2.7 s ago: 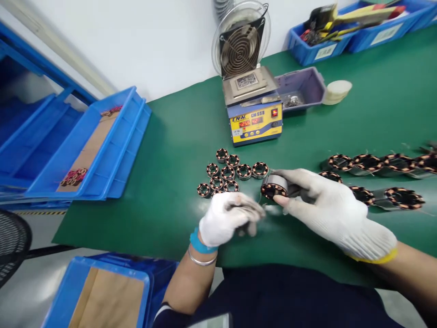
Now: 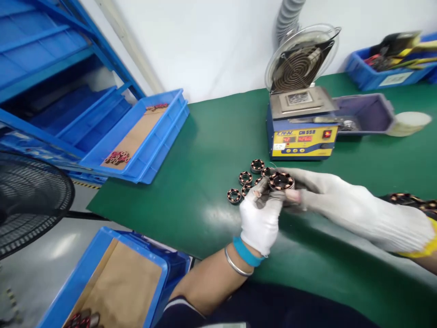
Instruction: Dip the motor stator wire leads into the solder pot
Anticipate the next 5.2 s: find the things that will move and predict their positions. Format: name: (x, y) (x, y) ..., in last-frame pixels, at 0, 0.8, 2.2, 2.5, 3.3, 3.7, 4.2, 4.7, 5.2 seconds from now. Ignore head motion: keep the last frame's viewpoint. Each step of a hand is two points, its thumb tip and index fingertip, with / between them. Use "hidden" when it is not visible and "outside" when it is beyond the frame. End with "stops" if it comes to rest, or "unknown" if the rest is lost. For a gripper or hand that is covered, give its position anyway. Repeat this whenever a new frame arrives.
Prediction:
copper-wound motor stator: (281, 182) (313, 76) (332, 93) (349, 216) hidden hidden hidden hidden (370, 230)
copper-wound motor stator: (301, 189) (301, 189) (301, 189) (301, 189) (302, 209) (320, 207) (323, 209) (334, 198) (324, 69)
left hand: (286, 190)/(278, 179) (314, 205)/(301, 193) (303, 211)/(290, 187) (300, 212)/(293, 187) (310, 220)/(302, 183) (301, 218)/(294, 228) (288, 193)/(277, 212) (288, 199)/(285, 222) (333, 237)/(325, 223)
right hand: (280, 180)/(269, 178) (307, 84)/(313, 77) (339, 98)/(327, 96) (351, 204)/(331, 199) (309, 218)/(300, 188) (321, 212)/(313, 188) (324, 213)/(314, 189) (332, 199)/(325, 175) (311, 82)/(326, 71)

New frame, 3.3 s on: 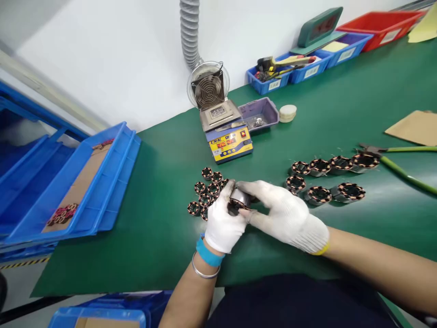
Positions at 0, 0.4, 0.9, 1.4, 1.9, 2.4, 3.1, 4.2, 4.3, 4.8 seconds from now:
copper-wound motor stator: (238, 200) (247, 194) (248, 196) (250, 185) (220, 92) (217, 101) (214, 177) (216, 105) (217, 106) (216, 98)
copper-wound motor stator: (224, 186) (224, 186) (224, 186) (224, 186) (224, 186) (224, 186) (224, 186) (224, 186) (224, 186) (230, 201)
left hand: (246, 207)/(233, 179) (225, 212)/(230, 221) (205, 197)/(212, 214) (203, 203)/(215, 220) (260, 215)/(256, 205) (259, 213)/(255, 205) (225, 188)/(218, 178) (242, 201)/(232, 191) (243, 202)/(234, 192) (239, 206)/(239, 206)
right hand: (242, 206)/(233, 184) (247, 198)/(242, 180) (247, 199)/(243, 181) (248, 186)/(244, 168) (216, 102)/(224, 92) (217, 110)/(219, 97) unknown

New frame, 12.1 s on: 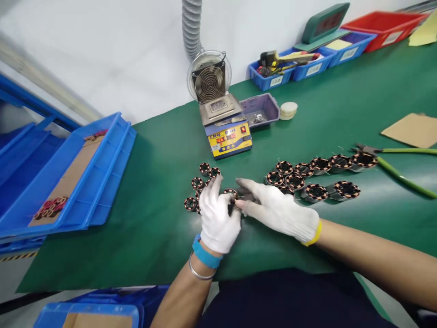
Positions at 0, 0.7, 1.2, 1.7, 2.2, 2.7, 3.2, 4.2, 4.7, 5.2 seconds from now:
copper-wound motor stator: (232, 200) (239, 202) (241, 200) (244, 200) (244, 197) (243, 197) (216, 91) (210, 120) (209, 181) (224, 89)
left hand: (231, 203)/(234, 199) (238, 208)/(237, 190) (236, 198)/(231, 208) (230, 198)/(231, 210) (246, 207)/(240, 221) (243, 204)/(235, 220) (244, 208)/(237, 209) (224, 187)/(215, 184) (215, 186)/(211, 178) (227, 193)/(217, 180)
right hand: (236, 201)/(231, 184) (238, 206)/(234, 187) (241, 201)/(238, 184) (241, 200)/(237, 184) (242, 199)/(239, 183) (242, 200)/(239, 183) (212, 97)/(229, 89) (204, 117)/(222, 109) unknown

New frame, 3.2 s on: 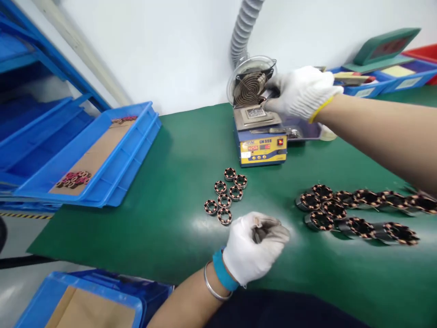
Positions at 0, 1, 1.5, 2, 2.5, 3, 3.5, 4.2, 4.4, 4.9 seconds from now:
copper-wound motor stator: (268, 97) (255, 125) (249, 189) (273, 97) (261, 106) (263, 106) (276, 139) (294, 185) stops
copper-wound motor stator: (236, 193) (236, 193) (236, 193) (236, 193) (236, 193) (236, 193) (244, 203) (275, 221) (277, 223) (291, 213)
left hand: (288, 228)/(275, 227) (263, 200)/(248, 193) (253, 196)/(246, 186) (252, 205)/(242, 188) (261, 212)/(251, 196) (256, 210)/(248, 203) (247, 207)/(248, 207) (275, 222)/(264, 201) (277, 227)/(270, 200) (263, 216)/(254, 229)
right hand: (261, 102)/(278, 96) (249, 121)/(265, 116) unknown

